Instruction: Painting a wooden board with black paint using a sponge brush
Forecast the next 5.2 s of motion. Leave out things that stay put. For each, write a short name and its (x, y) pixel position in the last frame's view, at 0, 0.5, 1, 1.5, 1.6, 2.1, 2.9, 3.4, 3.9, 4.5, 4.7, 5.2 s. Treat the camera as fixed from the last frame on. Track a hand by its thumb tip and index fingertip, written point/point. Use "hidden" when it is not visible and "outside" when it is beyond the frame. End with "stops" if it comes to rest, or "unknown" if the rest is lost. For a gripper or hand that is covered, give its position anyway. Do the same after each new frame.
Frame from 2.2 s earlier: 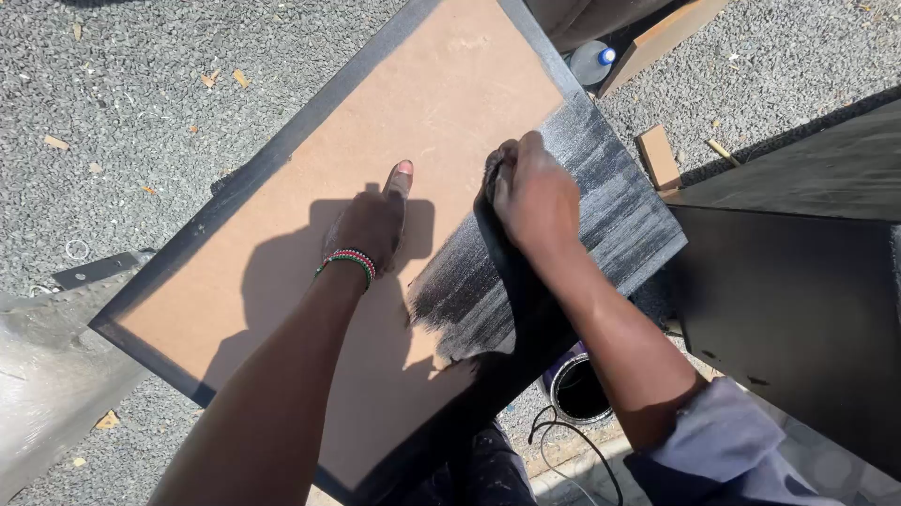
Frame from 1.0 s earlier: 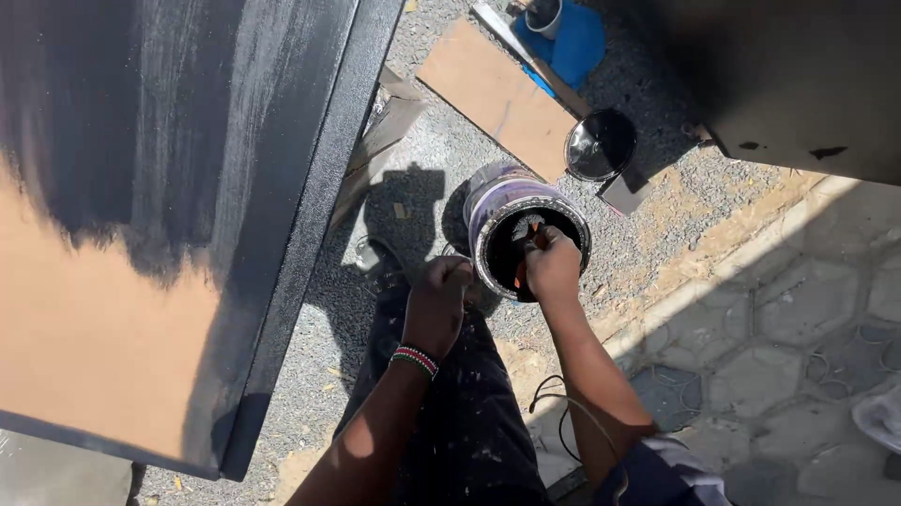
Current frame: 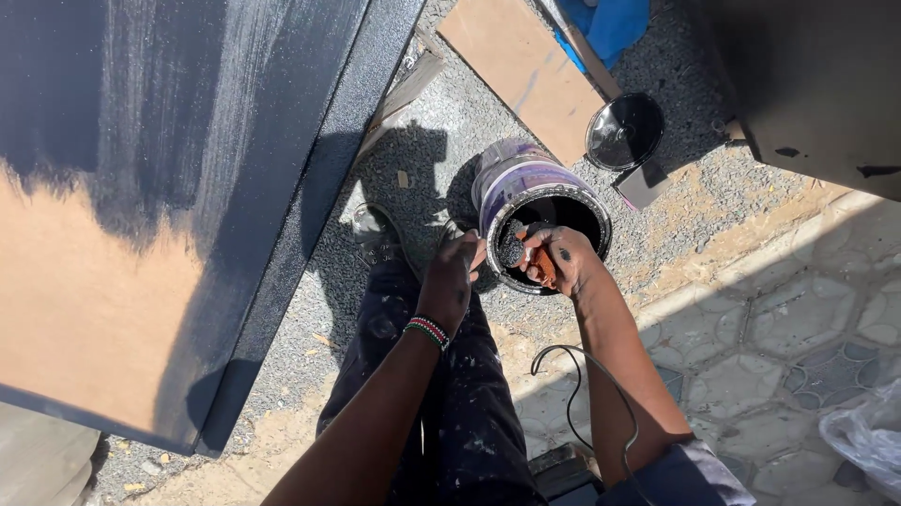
orange sponge applicator soaked in black paint: (525, 250) (529, 254) (628, 151) outside outside outside outside outside outside outside outside outside
left hand: (479, 254)/(483, 234) (472, 242)/(482, 235) (48, 235)/(167, 212) outside outside outside outside outside outside outside outside outside
right hand: (525, 240)/(527, 243) (528, 232)/(530, 245) (639, 144)/(602, 119) outside outside outside outside outside outside outside outside outside

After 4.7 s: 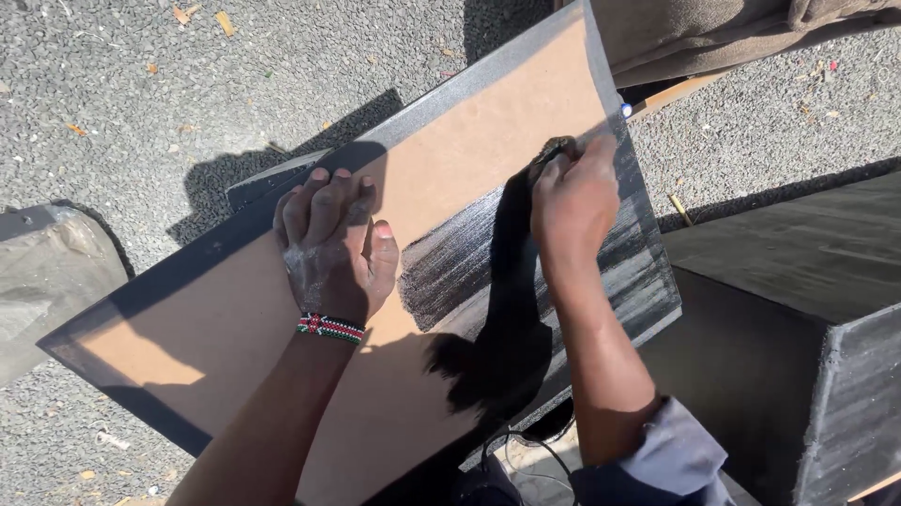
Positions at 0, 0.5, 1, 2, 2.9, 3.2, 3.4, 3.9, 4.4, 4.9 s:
orange sponge applicator soaked in black paint: (559, 153) (500, 155) (723, 136) (521, 389) (528, 427) (581, 437) (631, 441) (501, 153) (554, 116) (586, 81)
left hand: (385, 222)/(372, 186) (375, 225)/(375, 183) (376, 228)/(375, 192) (517, 422)/(507, 408) (496, 424)/(493, 402) (546, 451)/(552, 430) (571, 463)/(574, 447) (344, 248)/(311, 196) (360, 259)/(322, 204) (345, 264)/(317, 202)
right hand: (569, 165)/(579, 155) (501, 169)/(516, 167) (746, 123)/(760, 132) (524, 394)/(521, 387) (531, 434)/(527, 426) (577, 422)/(575, 431) (621, 417)/(610, 414) (492, 158)/(504, 155) (562, 127)/(567, 117) (598, 86)/(611, 80)

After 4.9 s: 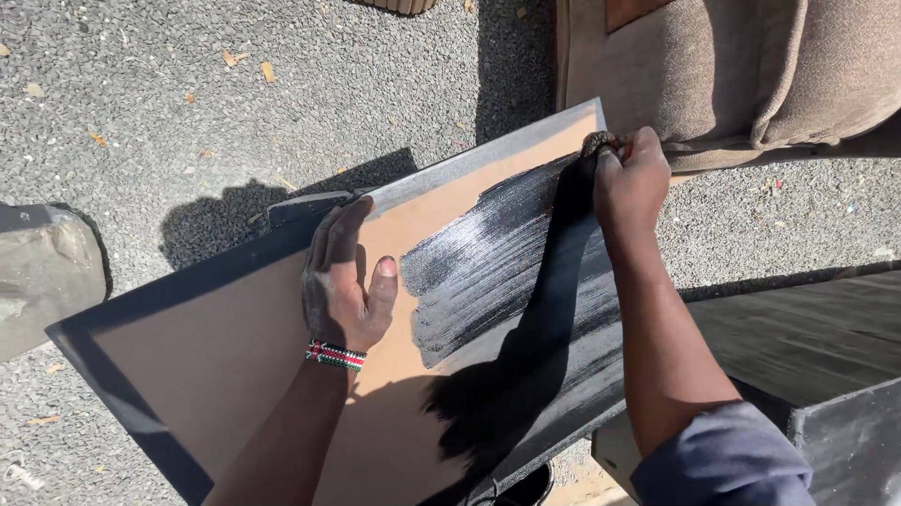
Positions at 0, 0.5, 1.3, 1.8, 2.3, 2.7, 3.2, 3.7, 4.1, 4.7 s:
orange sponge applicator soaked in black paint: (601, 146) (481, 165) (630, 99) (635, 167) (641, 274) (657, 449) outside outside outside (506, 458)
left hand: (388, 264)/(369, 206) (399, 268)/(370, 240) (399, 255)/(370, 253) (421, 263)/(385, 267) (659, 434)/(642, 435) (574, 441)/(555, 445) outside outside outside outside/(465, 494)
right hand: (611, 151)/(622, 148) (486, 185)/(499, 174) (646, 102)/(654, 90) (652, 167)/(636, 157) (644, 266)/(639, 268) (662, 440)/(655, 444) outside outside outside/(515, 502) (506, 462)/(512, 456)

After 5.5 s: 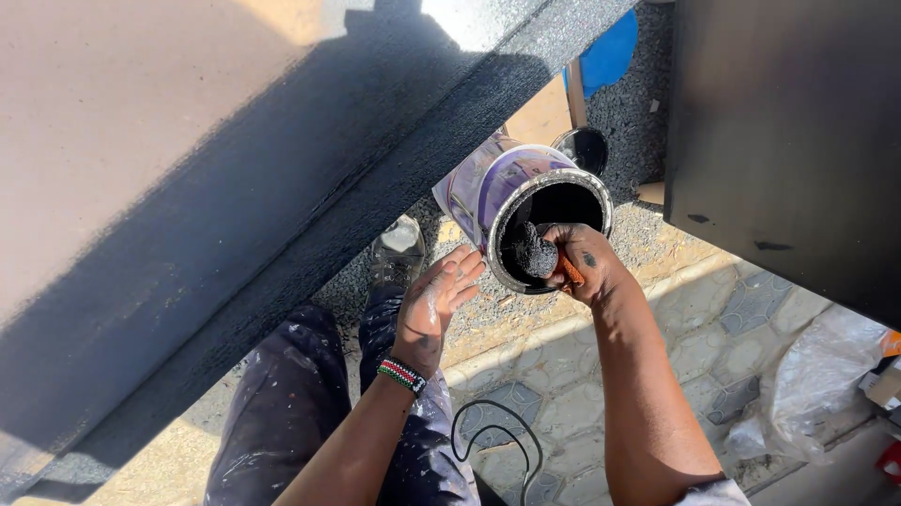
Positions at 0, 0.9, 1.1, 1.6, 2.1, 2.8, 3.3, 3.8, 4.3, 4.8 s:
orange sponge applicator soaked in black paint: (542, 259) (536, 244) (530, 250) (528, 270) (535, 258) (556, 274) (556, 284) (254, 326) (239, 121) outside
left hand: (451, 270)/(466, 246) (456, 273)/(465, 248) (446, 335)/(467, 262) (450, 279)/(469, 257) (448, 302)/(464, 250) (453, 267)/(467, 252) outside outside/(35, 386) unknown
right hand: (547, 267)/(536, 254) (537, 241)/(536, 238) (534, 238)/(529, 234) (523, 254)/(520, 250) (542, 249)/(536, 244) (540, 271)/(526, 266) (577, 279)/(515, 260) (259, 306)/(242, 226) (227, 193)/(247, 191) outside

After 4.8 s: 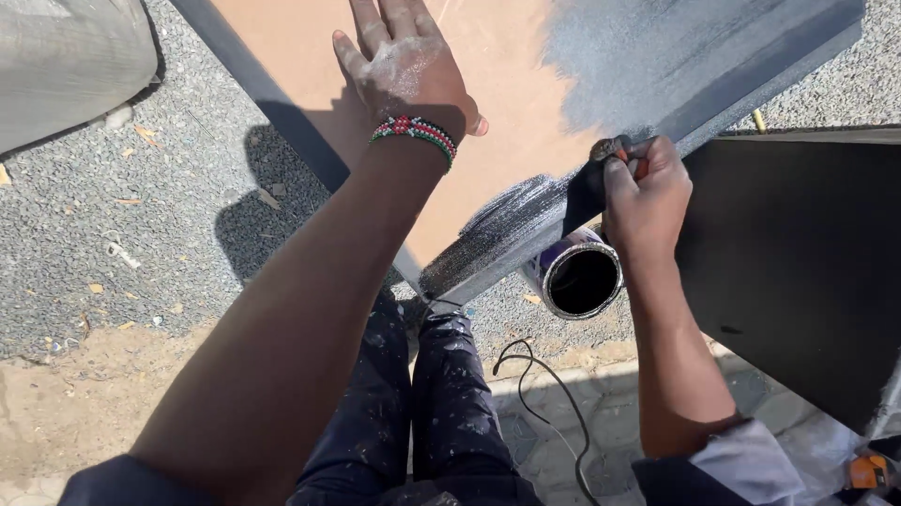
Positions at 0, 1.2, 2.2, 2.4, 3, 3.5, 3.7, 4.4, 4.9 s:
orange sponge applicator soaked in black paint: (611, 153) (578, 162) (402, 368) (556, 329) (554, 278) (554, 290) (565, 297) (528, 188) (433, 217)
left hand: (483, 138)/outside (478, 136)/(409, 55) (483, 132)/(422, 46) (542, 246)/(548, 222) (536, 290)/(526, 274) (546, 297)/(538, 275) (547, 298)/(538, 278) (424, 146)/(418, 123) (468, 108)/outside
right hand: (603, 180)/(612, 188) (555, 183)/(558, 179) (404, 362)/(411, 356) (556, 324)/(556, 327) (560, 276)/(557, 273) (560, 287)/(555, 287) (566, 293)/(562, 293) (531, 187)/(528, 176) (448, 225)/(450, 221)

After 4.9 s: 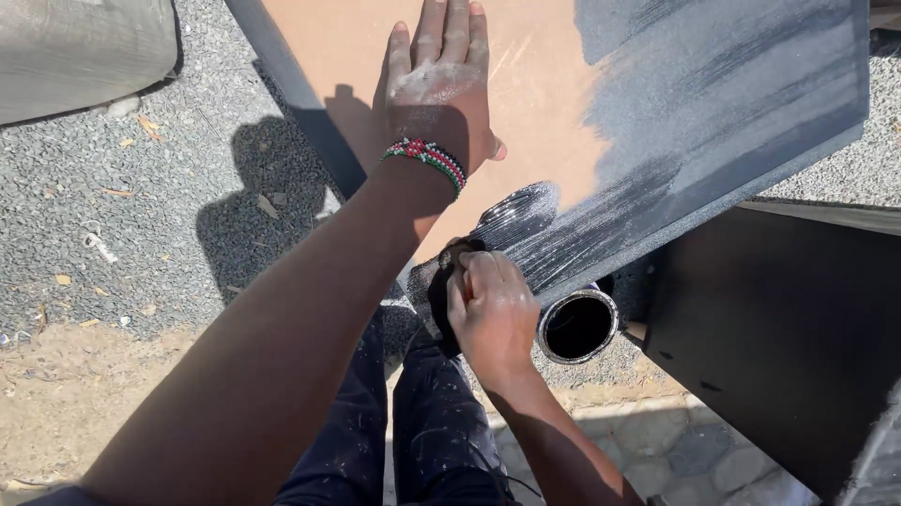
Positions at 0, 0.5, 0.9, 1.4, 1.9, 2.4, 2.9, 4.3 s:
orange sponge applicator soaked in black paint: (462, 257) (402, 299) (662, 154) (675, 124) (493, 209) (342, 282) (530, 148) (589, 334)
left hand: (507, 151)/(477, 5) (502, 157)/(476, 10) (500, 158)/(471, 14) (501, 158)/(471, 22) (504, 92)/(477, 7) (501, 84)/(482, 27) (502, 86)/(479, 29) (612, 337)/(626, 330)
right hand: (477, 266)/(479, 263) (422, 304)/(419, 311) (662, 163)/(670, 171) (678, 144)/(678, 143) (508, 222)/(508, 213) (349, 290)/(345, 299) (532, 173)/(541, 171) (586, 336)/(589, 336)

